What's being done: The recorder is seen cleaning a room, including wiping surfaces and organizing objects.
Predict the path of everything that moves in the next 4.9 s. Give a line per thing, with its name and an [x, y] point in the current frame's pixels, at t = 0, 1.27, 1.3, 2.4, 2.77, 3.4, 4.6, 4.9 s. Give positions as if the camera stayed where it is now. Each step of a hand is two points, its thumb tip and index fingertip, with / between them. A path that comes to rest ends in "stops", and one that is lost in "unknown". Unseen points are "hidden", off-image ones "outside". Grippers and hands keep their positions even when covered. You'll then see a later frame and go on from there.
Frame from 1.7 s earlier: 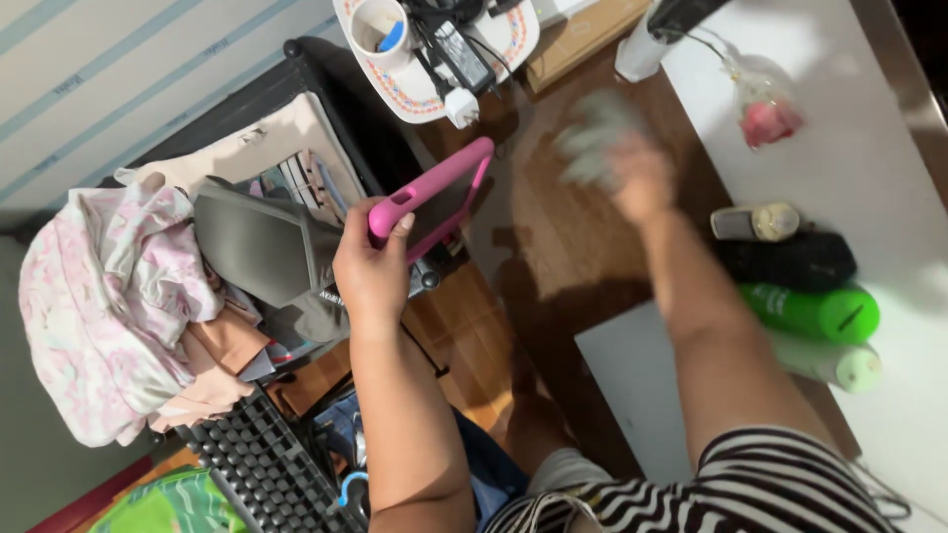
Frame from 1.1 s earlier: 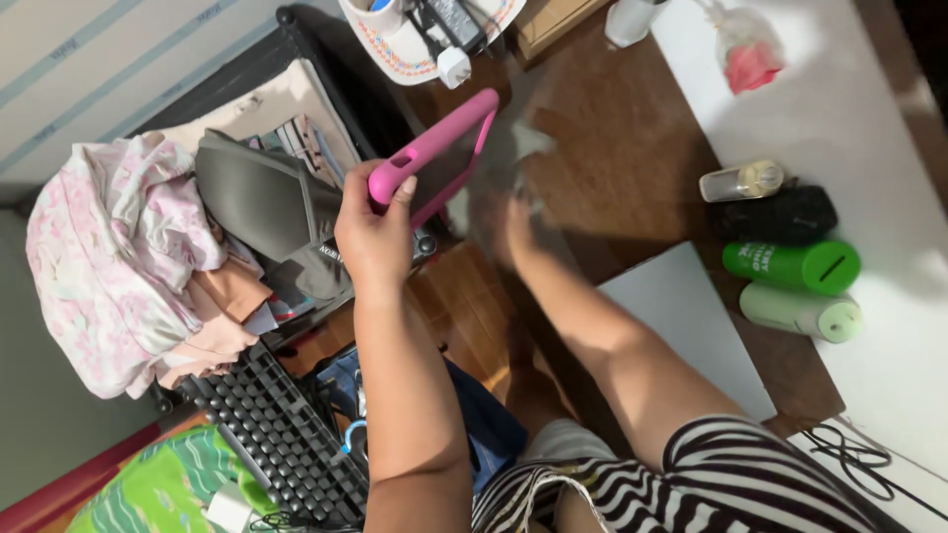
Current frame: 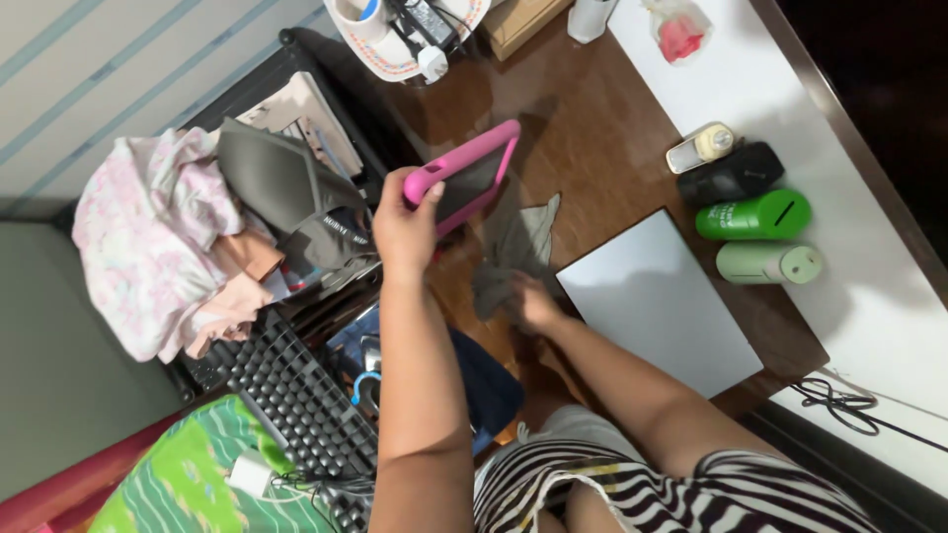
tablet in pink case: [465, 181] [644, 92] [644, 87] [668, 76] stops
gray cleaning cloth: [514, 255] [546, 243] [546, 243] [546, 243] [546, 243] [550, 198] [557, 322] [616, 421]
left hand: [439, 184]/[419, 173] [531, 231]/[514, 198] [530, 230]/[514, 197] [515, 220]/[496, 196] [506, 221]/[486, 201] [514, 216]/[494, 196] [565, 292]/[558, 274] [602, 422]/[598, 397]
right hand: [515, 297]/[503, 284] [675, 121]/[704, 106] [676, 117]/[702, 103] [529, 108]/[541, 78] [489, 84]/[501, 47] [557, 184]/[550, 162] [549, 355]/[550, 326] [606, 448]/[613, 416]

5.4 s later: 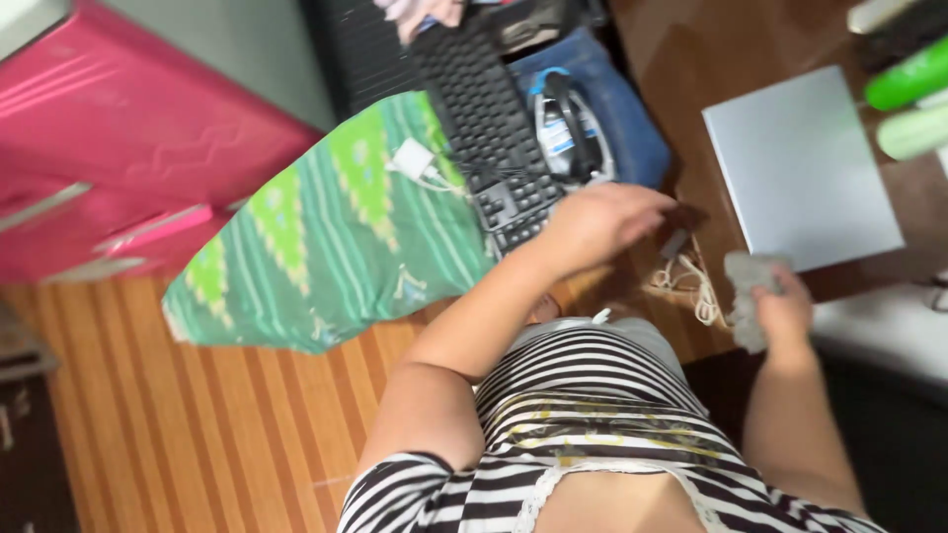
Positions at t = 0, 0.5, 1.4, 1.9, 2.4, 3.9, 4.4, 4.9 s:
gray cleaning cloth: [752, 293] [691, 216] [587, 263] [598, 281] [615, 246] [739, 201] [803, 225] [756, 248]
black keyboard: [486, 133] [486, 154] [497, 151] [498, 166] [497, 176] [684, 148] [769, 157] [690, 196]
white charger with cable: [413, 158] [413, 158] [413, 158] [413, 158] [413, 158] [419, 181] [411, 169] [419, 174]
left hand: [645, 222]/[657, 201] [466, 196]/[461, 172] [470, 160]/[455, 167] [481, 180]/[472, 173] [491, 237]/[488, 198] [518, 235]/[531, 204] [465, 196]/[461, 169] [641, 225]/[649, 148]
right hand: [752, 289]/[770, 269] [709, 219]/[717, 175] [595, 239]/[587, 210] [594, 279]/[581, 229] [626, 253]/[627, 197] [722, 187]/[757, 138] [791, 201]/[857, 153] [734, 234]/[772, 182]

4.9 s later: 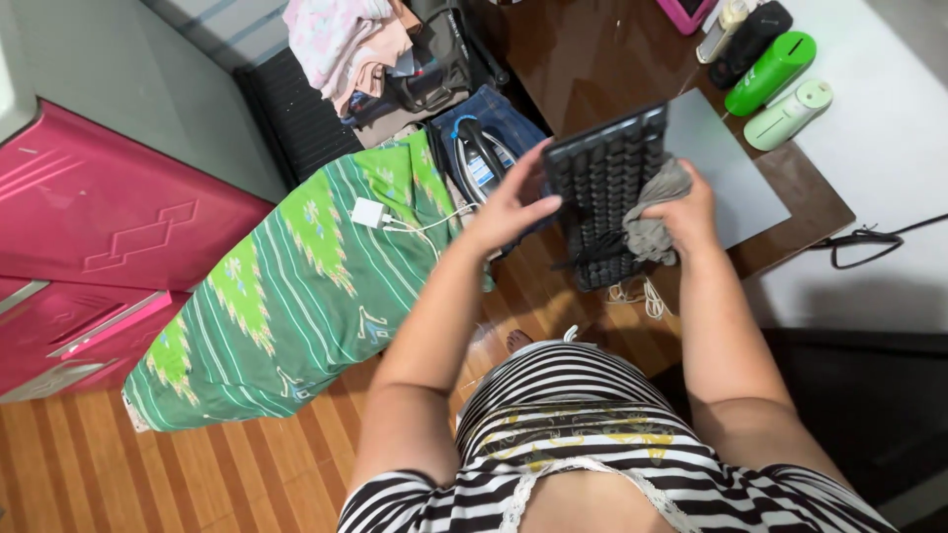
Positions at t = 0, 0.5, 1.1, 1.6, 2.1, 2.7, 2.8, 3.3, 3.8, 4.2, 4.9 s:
gray cleaning cloth: [656, 212] [705, 159] [631, 210] [615, 218] [614, 117] [700, 140] [635, 131] [654, 225] [673, 174] [708, 234] [690, 235]
black keyboard: [607, 192] [618, 213] [595, 183] [590, 192] [599, 230] [621, 232] [626, 236] [604, 166] [617, 111] [617, 112] [585, 146]
left hand: [554, 203]/[547, 144] [579, 182]/[584, 165] [540, 162]/[543, 146] [524, 161]/[525, 148] [539, 147]/[540, 136] [559, 158]/[565, 151] [564, 149]/[565, 140] [535, 109]/[538, 101] [534, 54]/[539, 46] [510, 56]/[514, 46] [608, 197]/[621, 191]
right hand: [642, 209]/[658, 161] [695, 171]/[720, 128] [646, 208]/[670, 171] [617, 242]/[615, 209] [618, 154]/[621, 100] [707, 140]/[719, 111] [660, 149]/[676, 105] [664, 235]/[665, 199] [673, 203]/[680, 166] [715, 238]/[730, 202] [658, 235]/[674, 214]

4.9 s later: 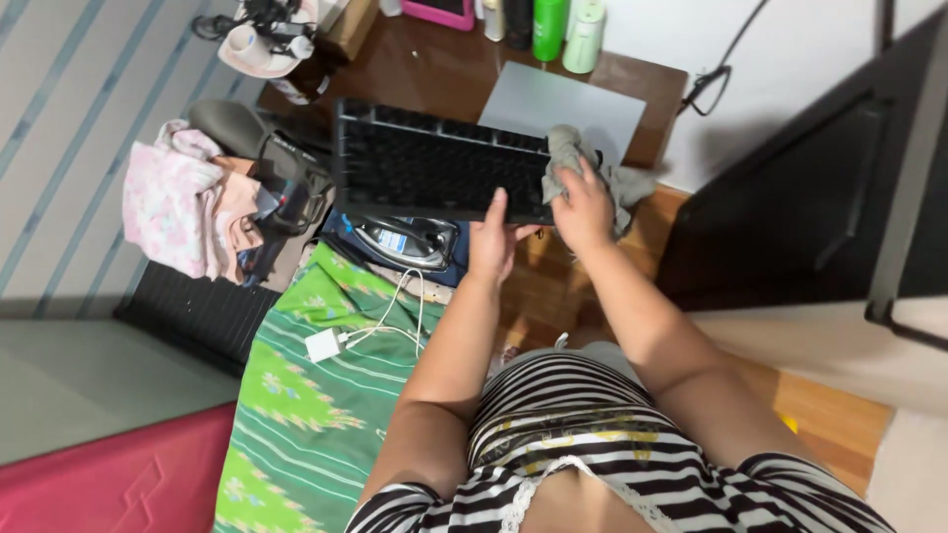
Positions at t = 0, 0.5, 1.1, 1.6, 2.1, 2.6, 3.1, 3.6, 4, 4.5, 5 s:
gray cleaning cloth: [585, 173] [644, 213] [567, 197] [609, 235] [600, 207] [648, 208] [556, 271] [642, 228] [538, 202] [645, 103] [583, 149]
black keyboard: [456, 166] [454, 171] [469, 181] [452, 169] [477, 159] [476, 156] [517, 125] [511, 143] [587, 145] [563, 184] [523, 164]
left hand: [504, 191]/[510, 179] [486, 197]/[494, 189] [504, 207]/[501, 194] [482, 200]/[487, 193] [515, 198]/[505, 185] [490, 177]/[477, 162] [510, 181]/[479, 149] [505, 194]/[481, 159] [538, 239]/[535, 221] [541, 240]/[528, 200] [521, 202]/[504, 170]
right hand: [563, 190]/[562, 166] [637, 225]/[633, 195] [540, 223]/[541, 195] [620, 255]/[607, 230] [598, 229]/[605, 219] [649, 194]/[648, 182] [582, 251]/[574, 226] [651, 224]/[650, 198] [547, 208]/[522, 191] [663, 46]/[654, 25] [593, 138]/[601, 112]

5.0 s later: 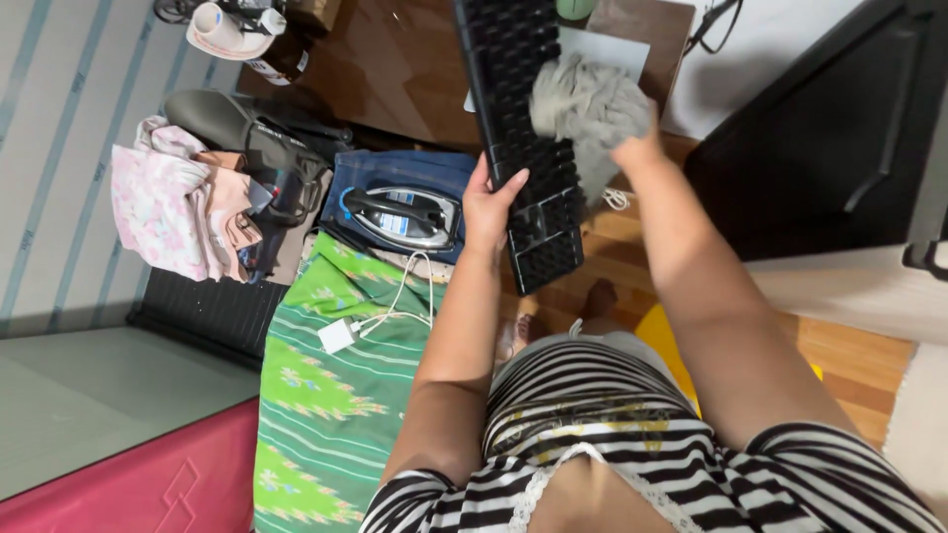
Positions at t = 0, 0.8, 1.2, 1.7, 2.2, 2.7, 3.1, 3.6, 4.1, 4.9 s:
gray cleaning cloth: [590, 111] [549, 228] [653, 228] [653, 218] [652, 209] [713, 147] [697, 107] [620, 95] [679, 116] [607, 127]
black keyboard: [526, 133] [468, 108] [449, 96] [542, 77] [472, 51] [535, 84] [553, 75] stops
left hand: [528, 175]/[507, 141] [472, 147]/[456, 126] [445, 120]/[433, 102] [512, 77]/[508, 63] [448, 56]/[438, 46] [524, 87]/[513, 98] [552, 77]/[533, 94] [566, 86]/[559, 94] [588, 117]/[574, 114] [548, 177]/[537, 171]
right hand: [600, 98]/[607, 68] [560, 224]/[548, 199] [653, 195]/[644, 181] [599, 135]/[591, 138] [641, 188]/[633, 182] [725, 117]/[721, 124] [694, 84]/[688, 84] [627, 68]/[617, 74] [690, 87]/[677, 94] [612, 108]/[598, 105]

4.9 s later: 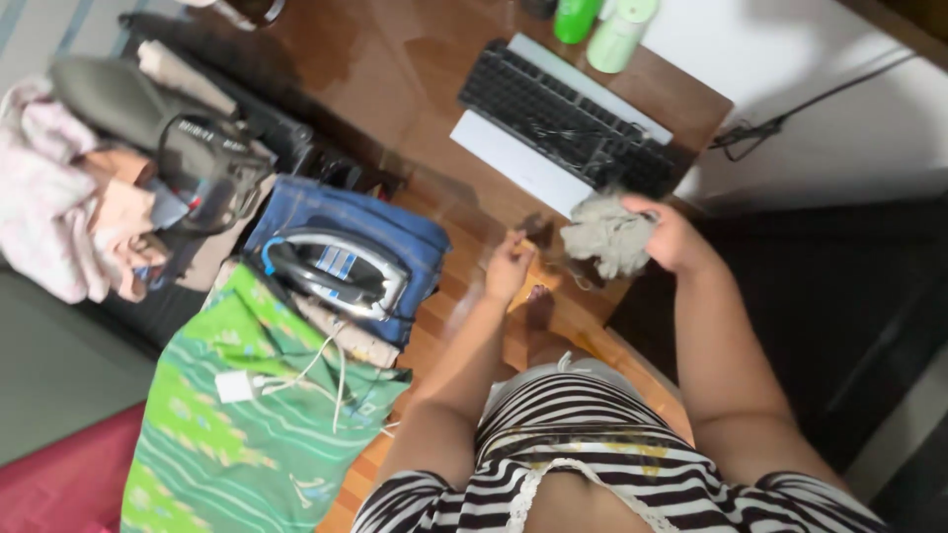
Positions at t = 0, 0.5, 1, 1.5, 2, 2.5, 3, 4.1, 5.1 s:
gray cleaning cloth: [610, 234] [598, 238] [521, 269] [466, 313] [562, 325] [614, 284] [663, 223] [459, 123] [420, 105]
white charger with cable: [234, 386] [234, 386] [234, 386] [230, 400] [249, 457] [455, 248] [582, 162] hidden [454, 44]
left hand: [532, 247]/[524, 232] [520, 323]/[515, 304] [432, 365]/[431, 330] [298, 404]/[297, 392] [241, 452]/[234, 437] [469, 209]/[473, 199] [560, 123]/[570, 126] [379, 176]/[361, 149] [331, 131]/[303, 109]
right hand: [623, 216]/[609, 204] [593, 283]/[584, 270] [525, 283]/[522, 259] [491, 329]/[489, 307] [563, 333]/[575, 306] [642, 296]/[662, 275] [683, 237]/[695, 204] [500, 125]/[487, 78] [434, 121]/[419, 107]

